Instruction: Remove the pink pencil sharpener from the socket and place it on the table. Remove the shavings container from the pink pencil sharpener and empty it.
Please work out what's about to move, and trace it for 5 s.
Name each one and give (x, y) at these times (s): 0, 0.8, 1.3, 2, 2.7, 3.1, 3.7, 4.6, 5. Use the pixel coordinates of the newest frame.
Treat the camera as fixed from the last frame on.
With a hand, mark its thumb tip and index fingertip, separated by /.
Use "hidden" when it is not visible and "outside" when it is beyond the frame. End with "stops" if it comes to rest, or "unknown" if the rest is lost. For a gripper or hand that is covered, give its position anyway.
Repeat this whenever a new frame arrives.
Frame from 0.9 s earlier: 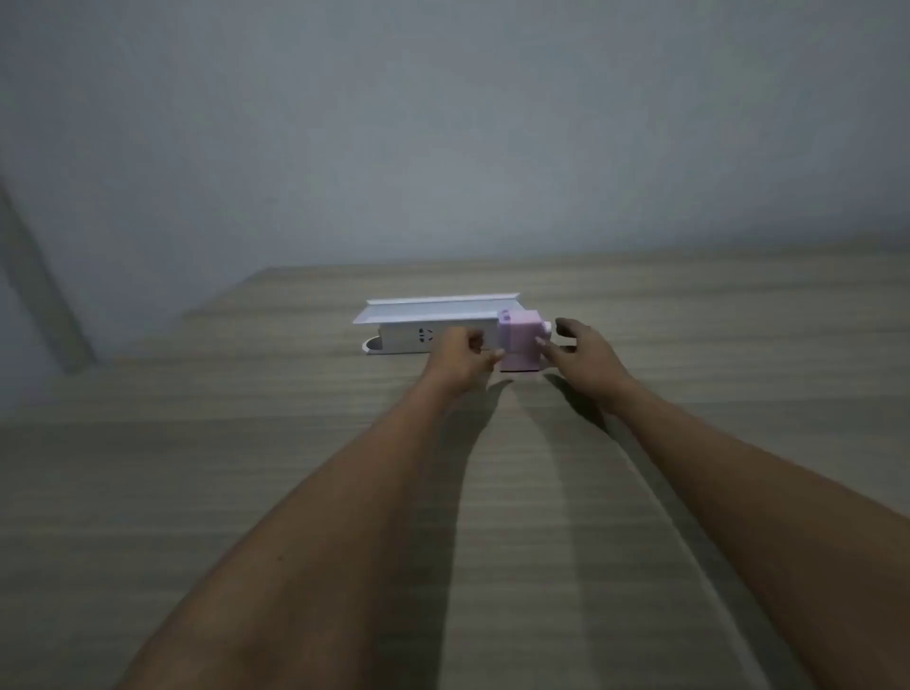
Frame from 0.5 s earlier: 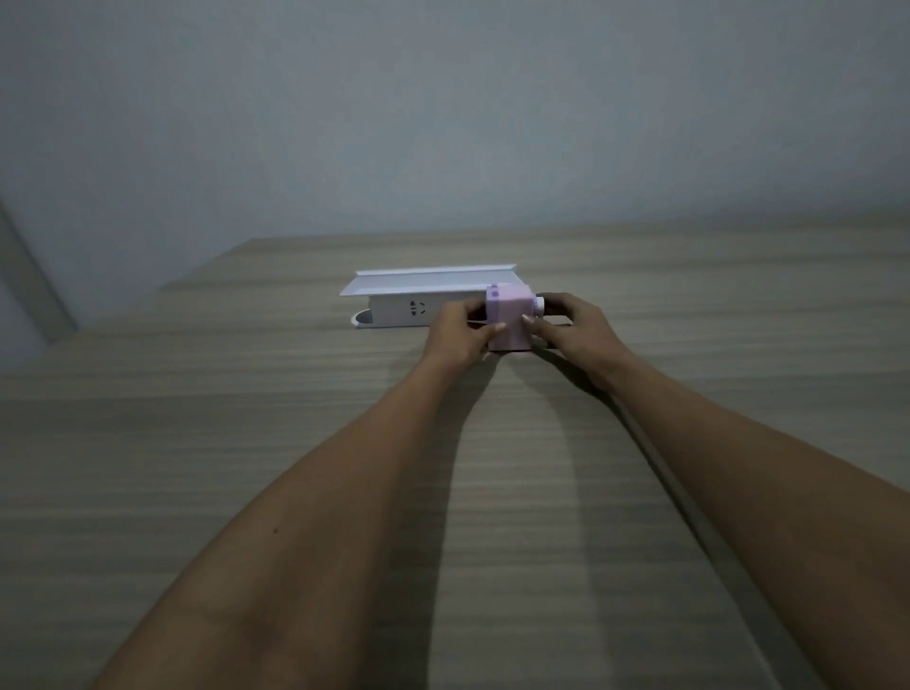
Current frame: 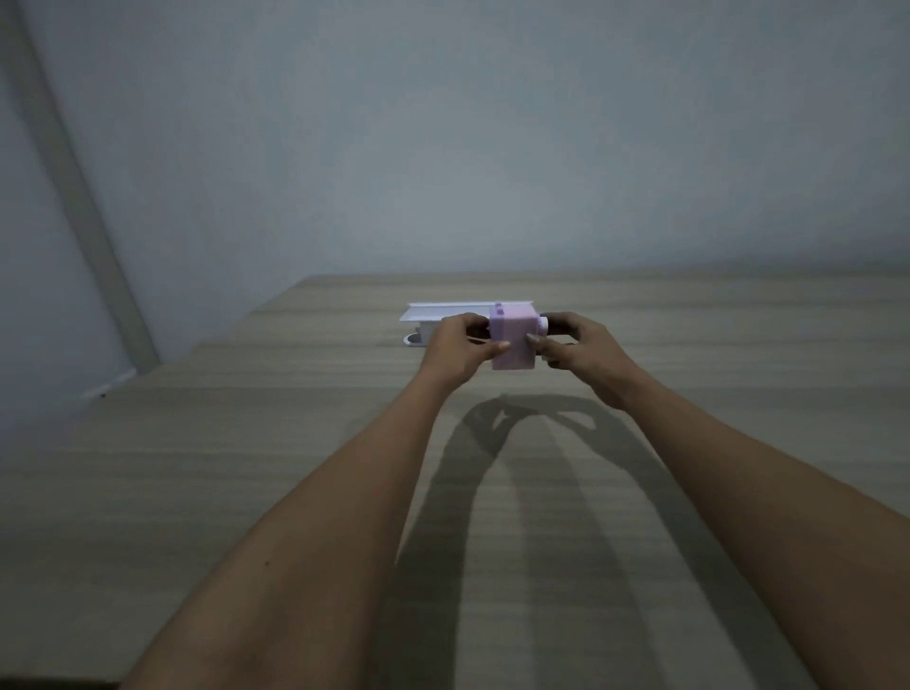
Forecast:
pink pencil sharpener: (515, 333) (528, 449) (528, 446) (528, 444) (516, 437) stops
pink shavings container: (503, 359) (511, 491) (512, 489) (442, 463) (798, 492) outside outside outside outside
left hand: (503, 349)/(491, 331) (513, 484)/(492, 441) (512, 510)/(497, 457) (428, 493)/(412, 434) (782, 528)/(717, 432) outside outside outside outside
right hand: (532, 339)/(536, 321) (550, 477)/(553, 439) (548, 495)/(542, 450) (545, 488)/(560, 422) (861, 546)/(835, 484) outside outside outside outside

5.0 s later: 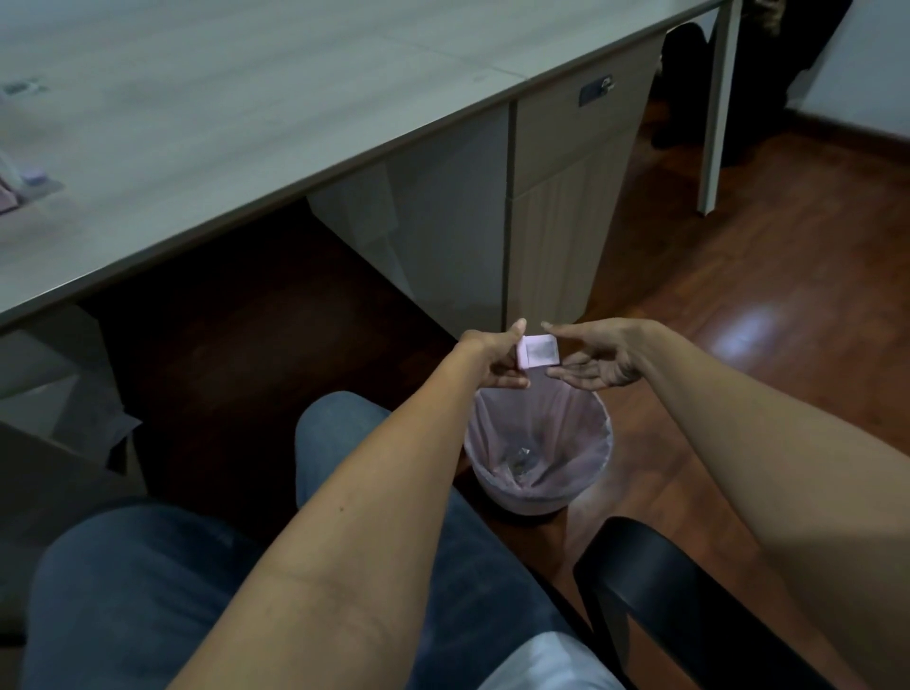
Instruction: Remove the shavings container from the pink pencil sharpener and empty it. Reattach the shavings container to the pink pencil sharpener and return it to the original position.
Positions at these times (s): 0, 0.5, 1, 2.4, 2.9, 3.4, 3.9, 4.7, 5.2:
pink pencil sharpener: (7, 185) (7, 185) (7, 185) (7, 185) outside (4, 173) outside outside outside
pink shavings container: (537, 351) (539, 340) (519, 277) outside outside outside outside outside outside
left hand: (530, 323)/(524, 359) (532, 362)/(520, 342) (513, 303)/(496, 272) outside outside outside outside outside outside
right hand: (538, 327)/(556, 373) (551, 362)/(539, 349) (533, 307)/(528, 275) outside outside outside outside outside outside

